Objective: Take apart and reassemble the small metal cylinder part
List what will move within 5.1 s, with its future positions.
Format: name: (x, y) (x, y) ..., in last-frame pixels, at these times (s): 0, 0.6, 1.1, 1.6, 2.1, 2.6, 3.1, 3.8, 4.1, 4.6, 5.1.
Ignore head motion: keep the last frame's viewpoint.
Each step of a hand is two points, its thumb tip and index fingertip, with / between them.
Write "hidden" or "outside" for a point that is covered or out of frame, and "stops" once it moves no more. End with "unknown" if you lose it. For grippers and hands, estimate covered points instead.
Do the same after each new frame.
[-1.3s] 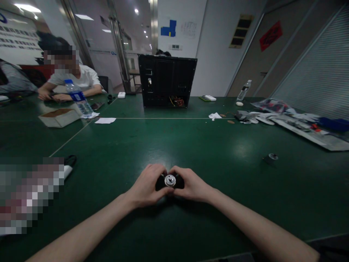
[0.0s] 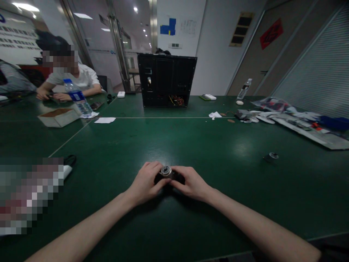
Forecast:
left hand: (169, 178)/(166, 176) (167, 176)/(166, 175) (166, 177)/(170, 171) (167, 177)/(169, 173) (166, 172)/(167, 176) (166, 171)/(167, 178) (165, 172)/(168, 179) (170, 178)/(169, 181) (169, 178)/(169, 181) (170, 177)/(169, 184) (168, 176)/(166, 185)
right hand: (170, 183)/(165, 174) (171, 181)/(168, 174) (171, 180)/(170, 171) (170, 181)/(171, 175) (168, 187)/(169, 162) (171, 187)/(168, 161) (172, 190)/(168, 164) (171, 192)/(168, 165) (171, 191)/(167, 165) (169, 194)/(168, 168) (168, 193)/(170, 166)

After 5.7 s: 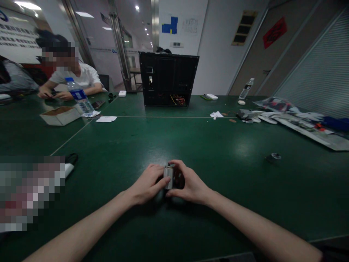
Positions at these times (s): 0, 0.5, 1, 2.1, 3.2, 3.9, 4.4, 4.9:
large silver metal cylinder: (168, 178) (168, 176) (169, 173) (168, 174) (167, 179) (172, 171) (168, 172) (167, 172)
left hand: (172, 178)/(172, 183) (167, 172)/(168, 183) (166, 172)/(166, 182) (166, 171)/(169, 179) (168, 174)/(171, 183) (165, 170)/(166, 189) (166, 171)/(169, 182) (170, 180)/(172, 176)
right hand: (167, 197)/(168, 165) (168, 195)/(168, 166) (168, 189)/(171, 163) (170, 189)/(168, 162) (169, 195)/(166, 166) (175, 168)/(169, 172) (169, 187)/(169, 163) (171, 184)/(167, 166)

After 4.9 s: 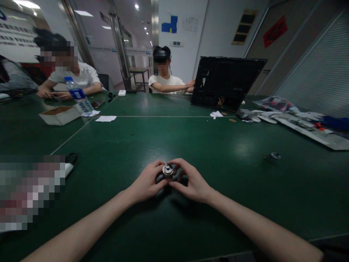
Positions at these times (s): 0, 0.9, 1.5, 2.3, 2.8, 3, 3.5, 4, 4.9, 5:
large silver metal cylinder: (168, 172) (168, 176) (167, 176) (180, 166) (306, 187) (316, 187) (319, 188) stops
tiny metal gear: hidden hidden hidden (174, 177) (174, 177) (174, 177) (174, 177) (172, 175) (170, 171) (170, 171)
left hand: (171, 180)/(173, 176) (170, 184)/(169, 177) (171, 184)/(169, 176) (172, 197)/(168, 166) (174, 196)/(170, 167) (174, 196)/(170, 168) (174, 197)/(172, 171) (172, 196)/(171, 172) (172, 192)/(171, 172) (172, 192)/(171, 172)
right hand: (171, 184)/(167, 166) (176, 174)/(172, 175) (176, 178)/(172, 174) (178, 174)/(179, 164) (289, 183)/(303, 188) (300, 186)/(315, 189) (219, 169)/(216, 162) (177, 177)/(172, 177) (173, 168)/(171, 167) (173, 169)/(171, 167)

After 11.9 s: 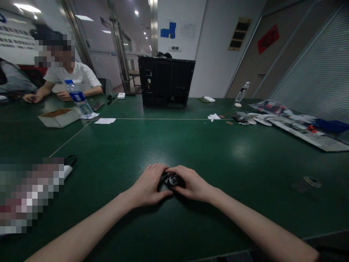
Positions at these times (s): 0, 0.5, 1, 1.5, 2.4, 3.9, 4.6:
small metal motor cylinder: (173, 180) (173, 180) (172, 179) (171, 175) (171, 173) stops
left hand: (172, 193)/(172, 173) (171, 191)/(171, 174) (171, 190)/(171, 173) (172, 191)/(172, 172) (170, 184)/(171, 171) (170, 182)/(170, 171) (169, 178)/(169, 177)
right hand: (175, 189)/(166, 173) (176, 189)/(166, 174) (176, 187)/(168, 174) (173, 181)/(168, 170) (172, 173)/(170, 166) (173, 175)/(168, 165) (169, 182)/(167, 167)

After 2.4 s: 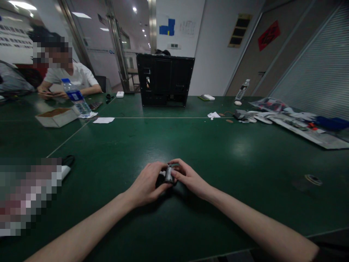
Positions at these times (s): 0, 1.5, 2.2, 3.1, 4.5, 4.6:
left hand: (169, 184)/(170, 171) (169, 182)/(169, 171) (168, 178)/(168, 177) stops
right hand: (171, 173)/(169, 166) (172, 175)/(167, 165) (168, 182)/(166, 167) (171, 181)/(167, 163) stops

